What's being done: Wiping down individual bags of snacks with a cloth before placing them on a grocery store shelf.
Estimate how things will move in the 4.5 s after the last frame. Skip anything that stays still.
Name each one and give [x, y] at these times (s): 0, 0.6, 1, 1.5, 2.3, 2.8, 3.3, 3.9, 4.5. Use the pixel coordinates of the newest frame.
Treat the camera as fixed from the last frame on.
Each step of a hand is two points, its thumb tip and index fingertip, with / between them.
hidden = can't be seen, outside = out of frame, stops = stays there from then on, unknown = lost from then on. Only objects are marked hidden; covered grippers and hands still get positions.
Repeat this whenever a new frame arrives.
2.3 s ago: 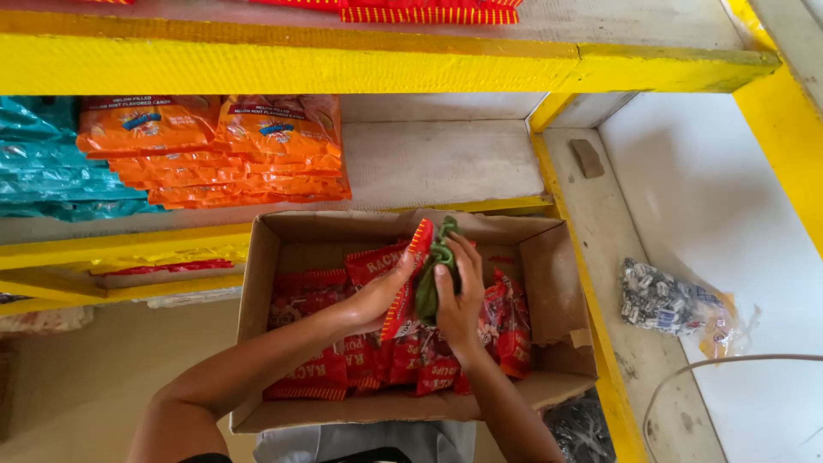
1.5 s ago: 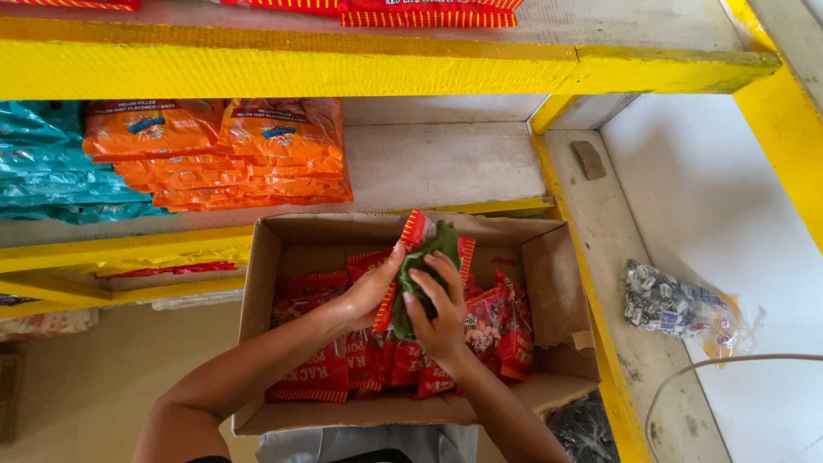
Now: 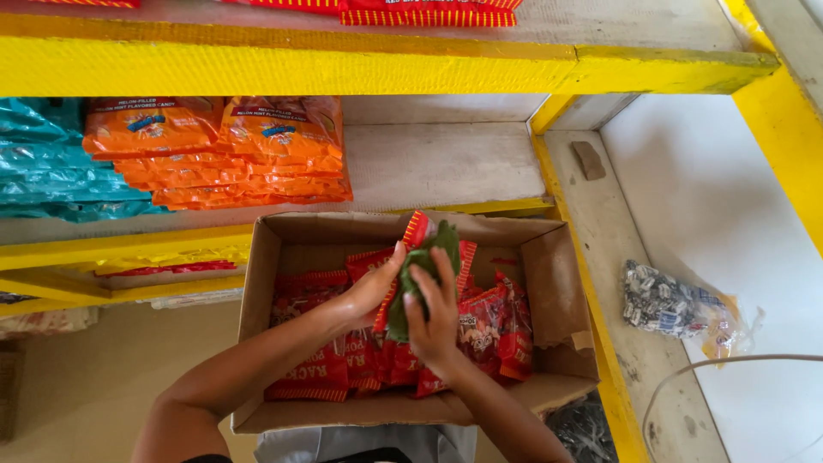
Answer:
green cloth: [422, 268] [452, 277] [453, 274] [467, 271] [430, 257] [452, 264] [453, 270] [458, 266] [480, 279]
red lollipop bag: [414, 257] [432, 292] [431, 292] [430, 297] [416, 234] [427, 245] [425, 265] [425, 273] [441, 278]
left hand: [415, 241]/[431, 267] [445, 305]/[446, 272] [456, 327]/[450, 266] [425, 315]/[436, 262] [390, 251]/[404, 256] [408, 295]/[419, 276] [417, 311]/[428, 263] [419, 320]/[426, 261] [419, 312]/[440, 254]
right hand: [411, 291]/[411, 264] [444, 279]/[468, 241] [453, 263]/[467, 245] [481, 266]/[494, 248] [417, 287]/[416, 254] [448, 279]/[459, 239] [466, 263]/[472, 227] [473, 262]/[483, 223] [486, 237]/[480, 232]

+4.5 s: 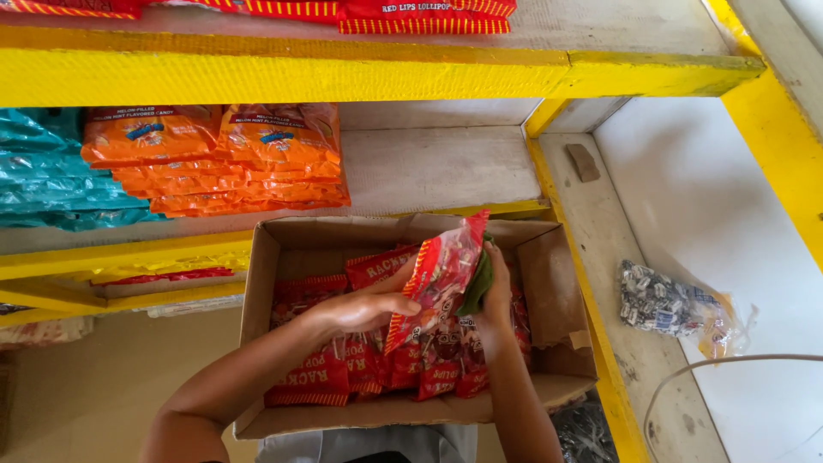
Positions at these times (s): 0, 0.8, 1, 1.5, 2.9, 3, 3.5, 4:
green cloth: [477, 280] [447, 262] [431, 269] [444, 266] [478, 272] [479, 272] [488, 282] [410, 268]
red lollipop bag: [438, 279] [418, 271] [428, 262] [417, 288] [425, 318] [424, 318] [435, 308] [420, 313]
left hand: [417, 313]/[438, 255] [431, 258]/[440, 251] [417, 251]/[434, 271] [414, 261]/[429, 263] [417, 291]/[428, 303] [413, 292]/[424, 303] [423, 342]/[460, 286] [415, 312]/[426, 292]
right hand: [483, 238]/[476, 233] [446, 271]/[456, 233] [418, 299]/[422, 261] [454, 271]/[457, 236] [481, 264]/[478, 238] [483, 262]/[482, 241] [490, 276]/[492, 260] [391, 281]/[411, 260]

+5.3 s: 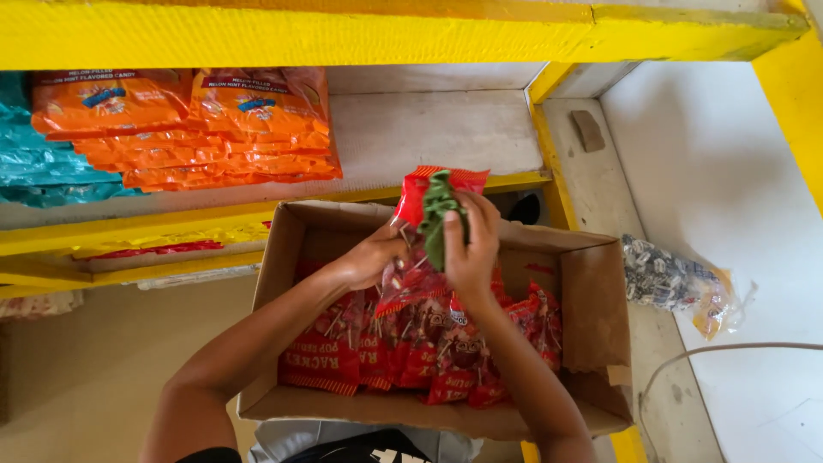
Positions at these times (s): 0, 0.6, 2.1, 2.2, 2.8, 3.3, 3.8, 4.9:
green cloth: [438, 216] [462, 206] [417, 216] [394, 220] [393, 224] [442, 204] [458, 204] [446, 248]
red lollipop bag: [419, 238] [423, 234] [406, 258] [405, 251] [413, 219] [412, 263] [416, 262] [417, 301]
left hand: [403, 259]/[413, 223] [413, 261]/[420, 189] [399, 269]/[415, 254] [397, 236]/[420, 229] [375, 214]/[420, 223] [386, 226]/[429, 239] [397, 232]/[435, 240] [409, 322]/[433, 296]
right hand: [450, 211]/[453, 193] [468, 190]/[472, 176] [425, 220]/[425, 203] [403, 234]/[395, 215] [385, 240]/[389, 212] [450, 212]/[454, 195] [466, 203]/[468, 188] [438, 237]/[453, 228]

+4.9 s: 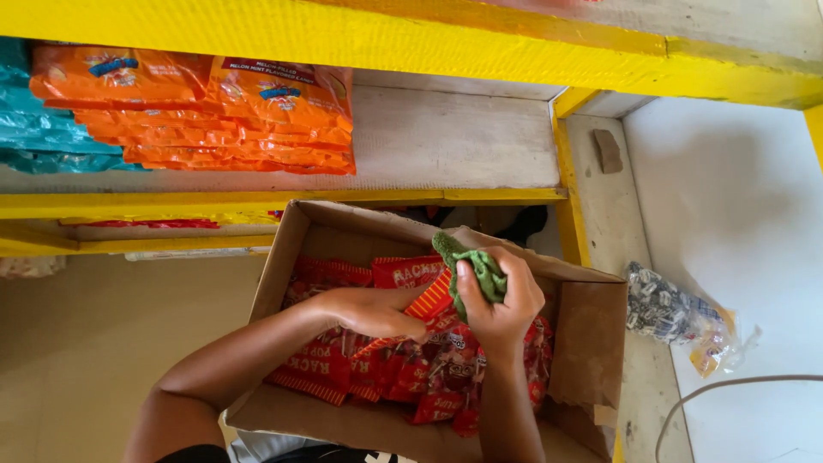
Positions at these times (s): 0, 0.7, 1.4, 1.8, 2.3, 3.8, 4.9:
green cloth: [473, 271] [451, 234] [455, 210] [446, 216] [458, 221] [480, 296] [468, 255]
red lollipop bag: [427, 315] [411, 270] [411, 245] [404, 259] [417, 263] [427, 258] [421, 272]
left hand: [419, 339]/[442, 310] [412, 260]/[428, 273] [387, 217]/[424, 236] [410, 230]/[437, 255] [422, 242]/[441, 264] [406, 232]/[435, 258] [404, 235]/[440, 267]
right hand: [467, 260]/[484, 251] [458, 252]/[469, 217] [460, 230]/[458, 197] [432, 261]/[443, 218] [460, 248]/[470, 213] [475, 270]/[471, 267] [469, 259]/[478, 228]

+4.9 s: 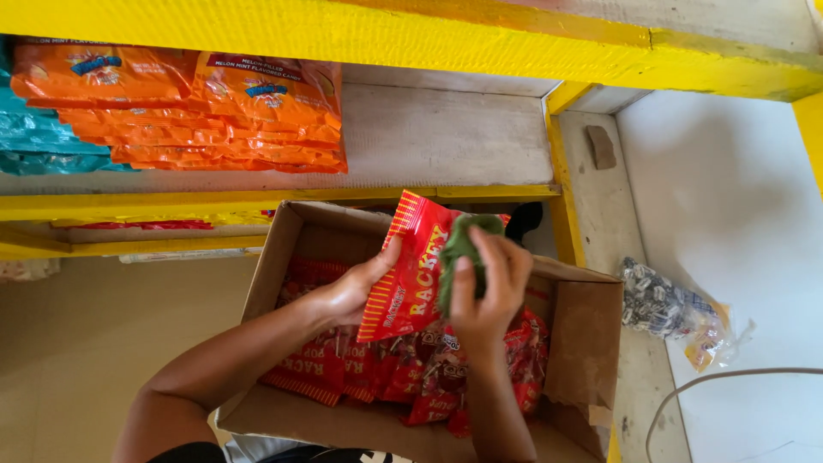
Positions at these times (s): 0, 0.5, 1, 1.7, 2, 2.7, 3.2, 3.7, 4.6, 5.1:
green cloth: [463, 252] [468, 253] [474, 248] [495, 241] [507, 242] [452, 243] [425, 251] [395, 261] [462, 251] [479, 250]
red lollipop bag: [418, 270] [418, 271] [420, 265] [420, 260] [446, 285] [387, 296] [407, 257] [410, 251] [423, 269] [430, 275]
left hand: [399, 234]/[437, 266] [401, 234]/[438, 271] [388, 229]/[430, 256] [376, 228]/[416, 249] [365, 217]/[443, 224] [386, 261]/[395, 267] [387, 261]/[395, 239] [383, 193]/[418, 211] [427, 261]/[432, 218] [428, 270]/[438, 228]
right hand: [464, 256]/[473, 226] [466, 246]/[481, 217] [470, 237]/[482, 214] [502, 229]/[503, 207] [511, 225]/[513, 211] [443, 247]/[462, 218] [411, 267]/[425, 232] [375, 283]/[387, 249] [473, 245]/[474, 223] [490, 242]/[485, 220]

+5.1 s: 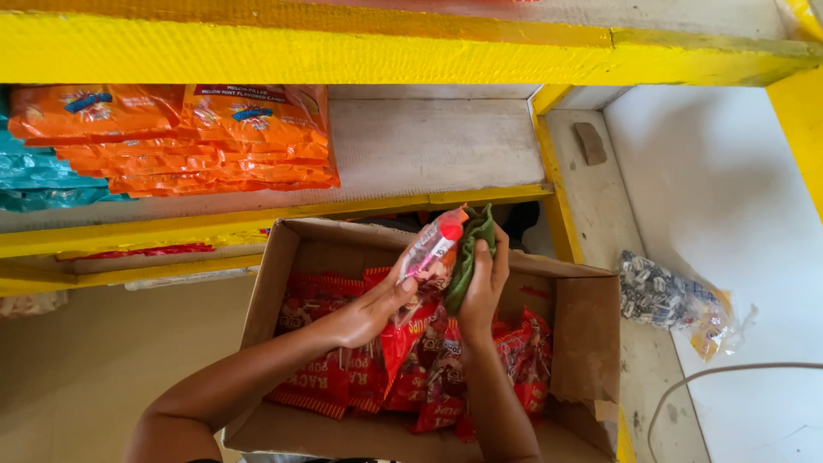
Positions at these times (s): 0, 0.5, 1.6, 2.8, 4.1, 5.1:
green cloth: [469, 253] [469, 257] [447, 262] [454, 262] hidden [441, 327]
red lollipop bag: [420, 283] [416, 293] [403, 273] [407, 288] [402, 302] [438, 257]
left hand: [416, 279]/[426, 235] [411, 281]/[428, 245] [390, 252]/[400, 225] [404, 262]/[422, 236] [389, 236]/[420, 262] [383, 231]/[401, 244]
right hand: [480, 244]/[473, 222] [482, 253]/[481, 229] [437, 269]/[457, 235] [451, 266]/[470, 235] [531, 245]/[491, 216] [491, 266]/[499, 232]

